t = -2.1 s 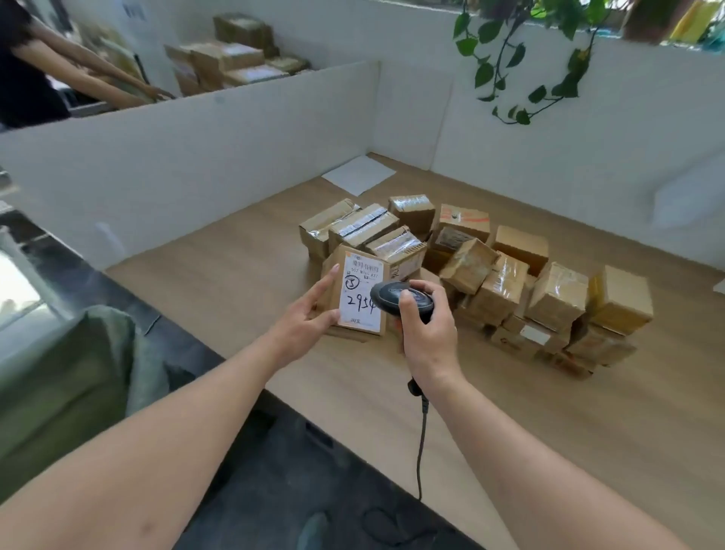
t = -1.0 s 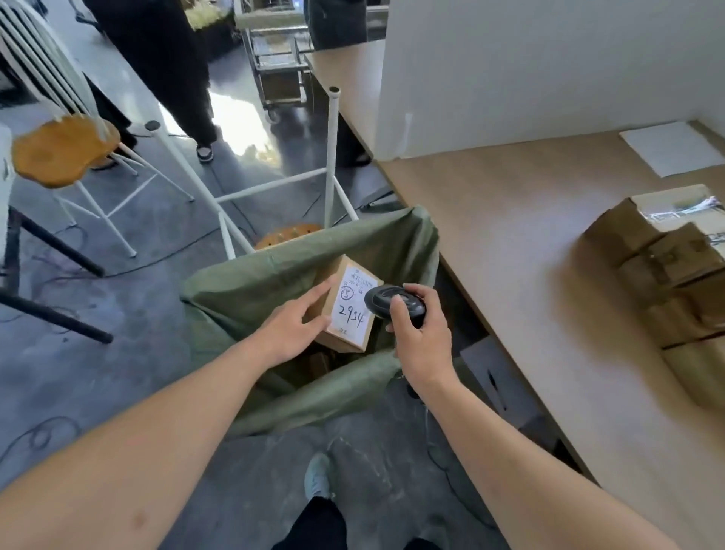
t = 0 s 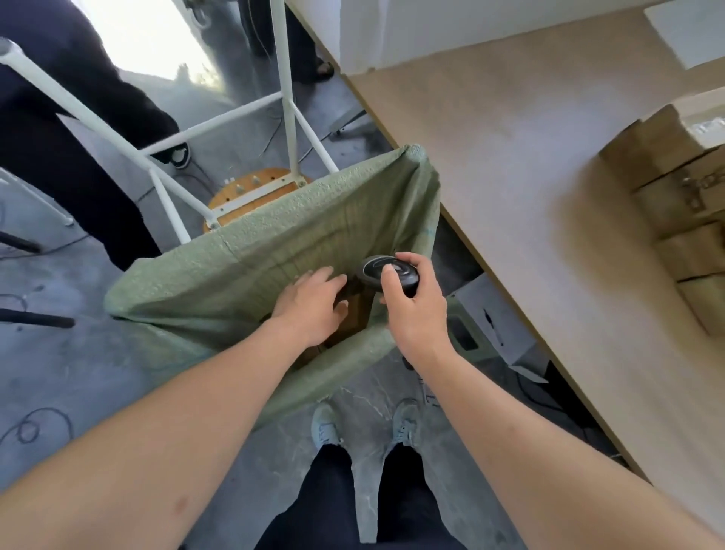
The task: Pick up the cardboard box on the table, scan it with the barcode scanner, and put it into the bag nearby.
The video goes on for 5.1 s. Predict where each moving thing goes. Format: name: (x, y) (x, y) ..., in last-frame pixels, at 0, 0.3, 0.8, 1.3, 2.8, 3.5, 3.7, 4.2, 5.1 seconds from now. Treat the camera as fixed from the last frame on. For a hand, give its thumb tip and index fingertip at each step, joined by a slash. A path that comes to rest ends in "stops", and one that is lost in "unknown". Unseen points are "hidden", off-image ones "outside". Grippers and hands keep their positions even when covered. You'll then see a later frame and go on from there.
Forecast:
black corded barcode scanner: (390, 274) (426, 277) (707, 325) outside outside outside outside outside outside
left hand: (345, 299)/(343, 272) (377, 292)/(377, 257) (570, 296)/(574, 247) outside outside outside outside outside outside
right hand: (386, 269)/(393, 257) (427, 270)/(436, 260) outside/(712, 294) outside outside outside outside outside outside

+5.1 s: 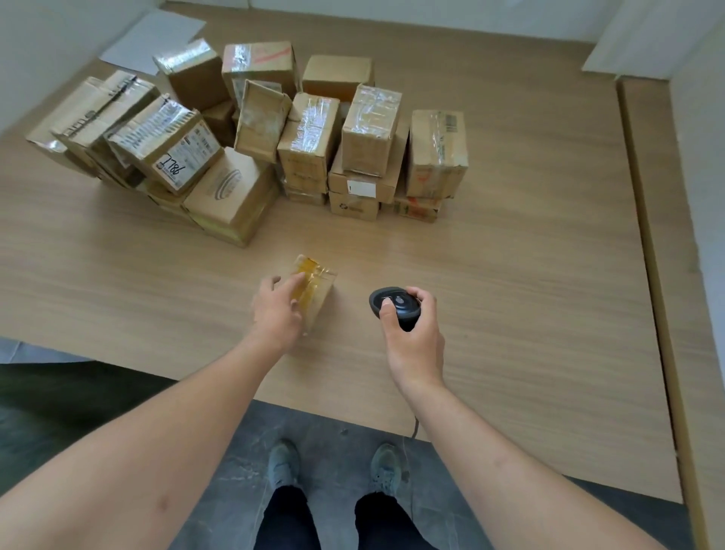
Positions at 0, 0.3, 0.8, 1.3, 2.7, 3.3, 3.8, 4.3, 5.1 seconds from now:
black corded barcode scanner: (395, 305) (375, 306) (352, 307) (317, 290) (60, 340) outside outside outside outside
small cardboard box with yellow tape: (309, 291) (301, 290) (291, 279) (294, 280) (70, 322) outside outside outside outside
left hand: (297, 299)/(301, 271) (311, 317)/(294, 274) (284, 305)/(270, 261) (281, 308)/(270, 265) (16, 367)/outside outside outside outside outside
right hand: (388, 301)/(403, 293) (367, 304)/(381, 295) (344, 306)/(356, 295) (317, 290)/(320, 273) (41, 335)/(62, 309) outside outside outside outside

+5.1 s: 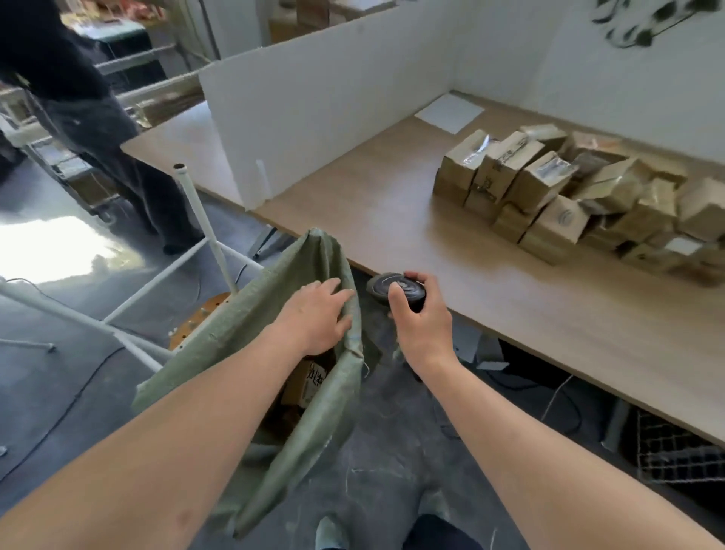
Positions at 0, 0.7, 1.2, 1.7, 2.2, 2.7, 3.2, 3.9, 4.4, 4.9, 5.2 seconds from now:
black corded barcode scanner: (397, 290) outside outside outside outside outside outside outside outside outside outside
taped cardboard box with barcode and orange print: outside outside outside outside outside outside outside (707, 306) (673, 326) (638, 310) (632, 308)
left hand: (354, 314)/(353, 283) (679, 303)/(675, 266) outside outside outside outside outside outside (713, 349)/(702, 308) (686, 329)/(654, 293) (665, 321)/(645, 283)
right hand: (391, 282)/(400, 275) outside outside outside outside outside outside outside outside outside outside

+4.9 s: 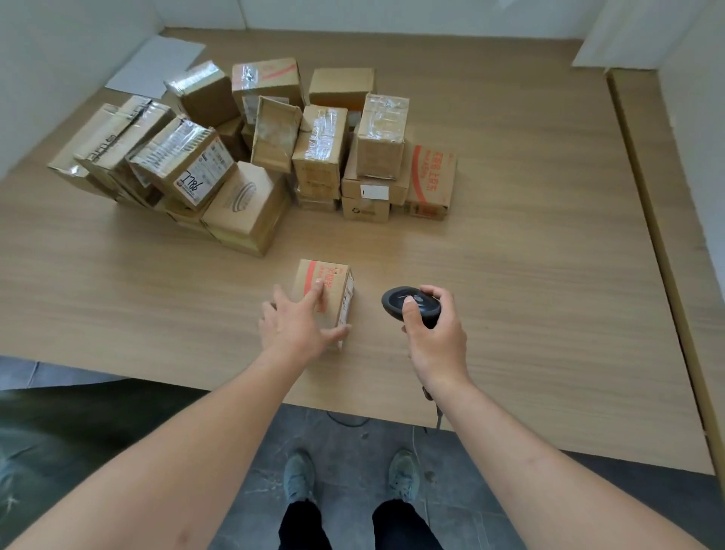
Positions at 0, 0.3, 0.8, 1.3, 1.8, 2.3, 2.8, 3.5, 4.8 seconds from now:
black corded barcode scanner: (411, 305) (394, 308) (369, 289) (378, 293) (370, 324) (304, 319) (219, 294) (217, 262) outside
taped cardboard box with barcode and orange print: (323, 299) (315, 299) (310, 289) (312, 291) (317, 303) (264, 282) (217, 252) (194, 238) outside
left hand: (346, 322)/(317, 280) (319, 321)/(301, 274) (309, 326)/(287, 257) (309, 327)/(288, 258) (293, 322)/(304, 272) (235, 305)/(239, 249) (177, 277)/(180, 212) (157, 269)/(149, 197) outside
right hand: (406, 299)/(416, 291) (387, 299)/(398, 292) (373, 278)/(374, 275) (383, 282)/(383, 281) (365, 326)/(370, 303) (299, 328)/(301, 292) (202, 301)/(227, 262) (206, 268)/(219, 231) outside

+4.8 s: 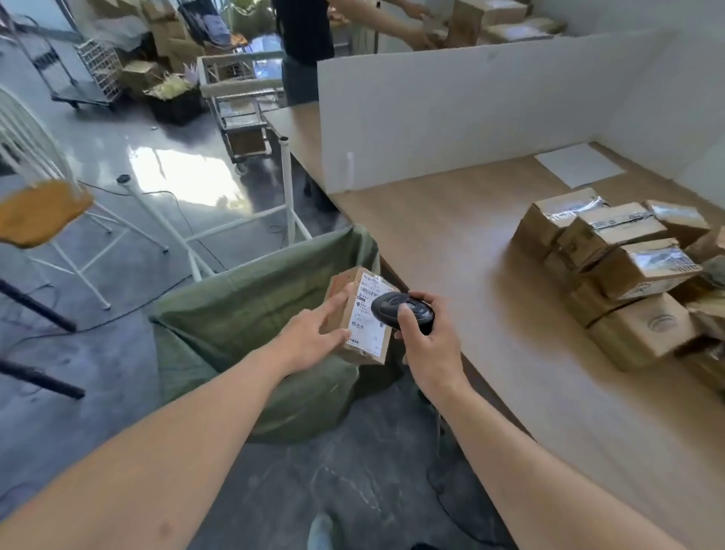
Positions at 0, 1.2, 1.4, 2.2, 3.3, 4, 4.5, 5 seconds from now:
black corded barcode scanner: (402, 312) (317, 304) (311, 310) (349, 311) outside outside outside outside
taped cardboard box with barcode and orange print: (359, 315) (269, 380) (267, 384) (267, 384) hidden hidden hidden hidden
left hand: (352, 328)/(354, 281) (264, 366)/(271, 335) (269, 356)/(273, 334) (322, 325)/(334, 299) outside outside outside outside
right hand: (401, 305)/(409, 294) (316, 299)/(320, 293) (309, 306)/(314, 300) (345, 302)/(362, 300) outside outside outside outside

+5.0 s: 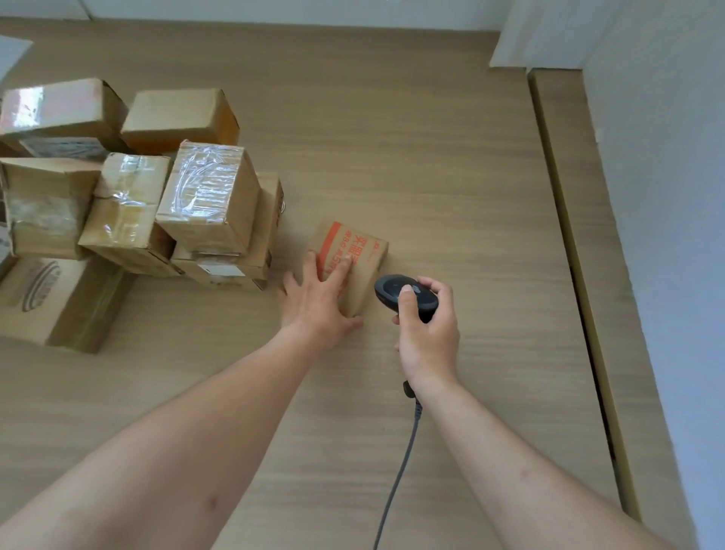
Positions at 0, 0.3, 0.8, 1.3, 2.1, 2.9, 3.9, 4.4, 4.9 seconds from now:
black corded barcode scanner: (406, 297) (377, 330) (227, 455) (177, 480) (139, 464) outside outside hidden outside
flat cardboard box with red stripe and lettering: (347, 265) (332, 302) (207, 386) (164, 415) (92, 402) outside outside outside outside
left hand: (364, 320)/(345, 257) (348, 360)/(330, 289) (220, 469)/(206, 385) (176, 493)/(157, 415) (34, 464)/(17, 395) outside outside unknown
right hand: (403, 290)/(411, 281) (372, 322)/(384, 311) (211, 455)/(245, 426) (158, 479)/(195, 451) (129, 461)/(152, 440) outside unknown

